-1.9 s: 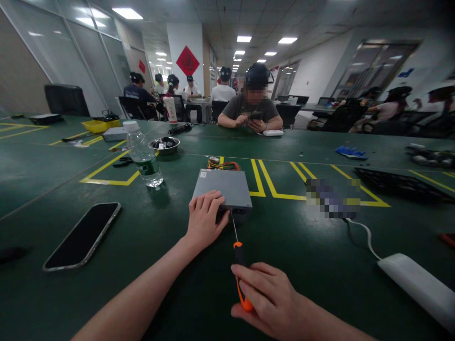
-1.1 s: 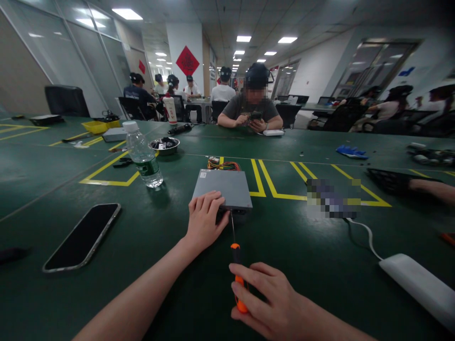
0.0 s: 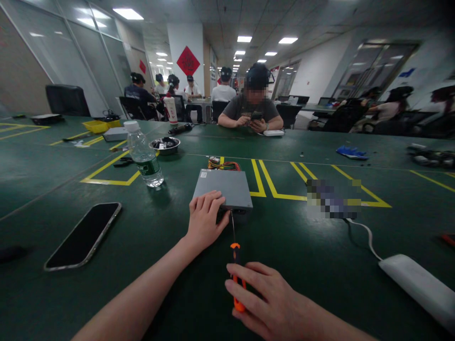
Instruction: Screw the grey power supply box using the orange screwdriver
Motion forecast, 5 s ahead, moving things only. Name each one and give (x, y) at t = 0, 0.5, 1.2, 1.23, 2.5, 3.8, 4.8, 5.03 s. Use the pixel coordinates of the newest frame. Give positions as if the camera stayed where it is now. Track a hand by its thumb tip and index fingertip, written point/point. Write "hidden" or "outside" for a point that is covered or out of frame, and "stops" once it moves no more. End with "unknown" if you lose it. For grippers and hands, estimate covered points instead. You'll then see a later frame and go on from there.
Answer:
orange and black screwdriver: (237, 262) (237, 263) (239, 262) (239, 262) (249, 269) (253, 264) stops
right hand: (240, 311)/(230, 287) (239, 308)/(231, 287) (240, 311)/(239, 288) (241, 313)/(238, 287) (250, 321)/(248, 290) (252, 317)/(252, 284) (252, 317)/(246, 285) (254, 313)/(248, 291)

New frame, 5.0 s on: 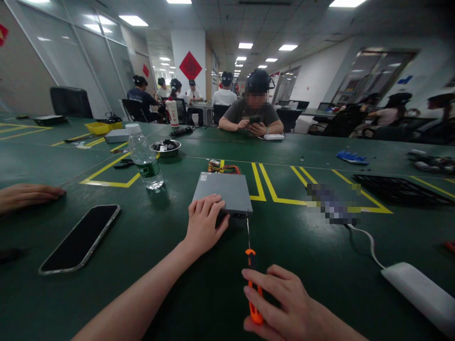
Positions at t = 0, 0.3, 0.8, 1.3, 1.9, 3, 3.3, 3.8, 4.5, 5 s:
right hand: (253, 323)/(247, 298) (256, 326)/(252, 294) (259, 328)/(254, 294) (256, 332)/(252, 295) (249, 322)/(244, 299) (251, 323)/(243, 294) (251, 314)/(249, 297) (247, 320)/(244, 291) (248, 319)/(235, 288) (252, 318)/(249, 292)

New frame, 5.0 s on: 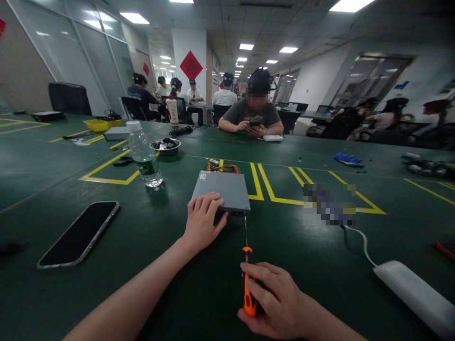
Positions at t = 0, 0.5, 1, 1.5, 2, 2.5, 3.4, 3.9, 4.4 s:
orange and black screwdriver: (248, 265) (236, 266) (233, 264) (230, 263) stops
right hand: (247, 310)/(245, 286) (238, 317)/(234, 289) (231, 312)/(226, 288) (231, 306)/(219, 293) (232, 313)/(222, 292) (229, 311)/(219, 290) (230, 309)/(221, 292) (229, 304)/(225, 293) (230, 309)/(224, 293)

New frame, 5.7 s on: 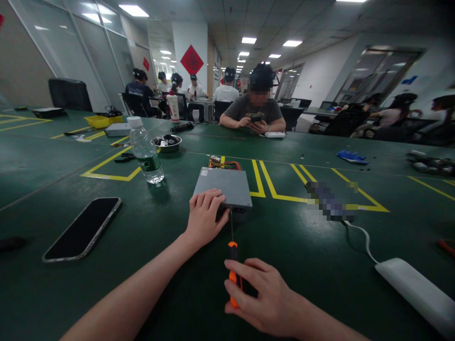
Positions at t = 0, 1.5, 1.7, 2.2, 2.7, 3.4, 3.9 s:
orange and black screwdriver: (234, 260) (232, 259) (232, 260) (235, 260) (234, 258) (233, 258) (250, 274)
right hand: (232, 305)/(229, 287) (232, 294)/(227, 281) (231, 294)/(229, 282) (235, 286)/(228, 266) (232, 272)/(229, 267) (235, 262)/(237, 267) (250, 305)/(236, 290)

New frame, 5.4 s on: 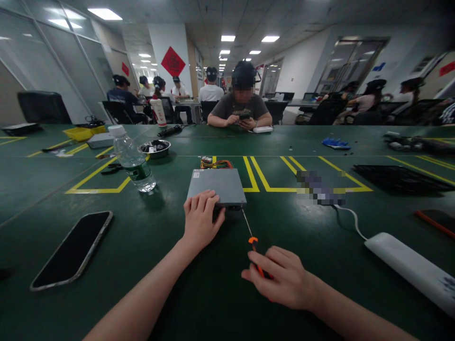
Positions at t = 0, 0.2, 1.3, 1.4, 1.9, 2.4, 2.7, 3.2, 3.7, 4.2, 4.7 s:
orange and black screwdriver: (257, 253) (253, 257) (250, 257) (250, 257) (249, 257) (251, 256) (251, 256) (245, 257) stops
right hand: (253, 272)/(252, 276) (252, 294)/(245, 273) (251, 308)/(240, 279) (252, 304)/(241, 280) (251, 298)/(242, 280) (252, 302)/(243, 282) (251, 304)/(249, 283) (247, 304)/(242, 278) (253, 299)/(244, 278) (248, 304)/(240, 276) (248, 303)/(240, 277)

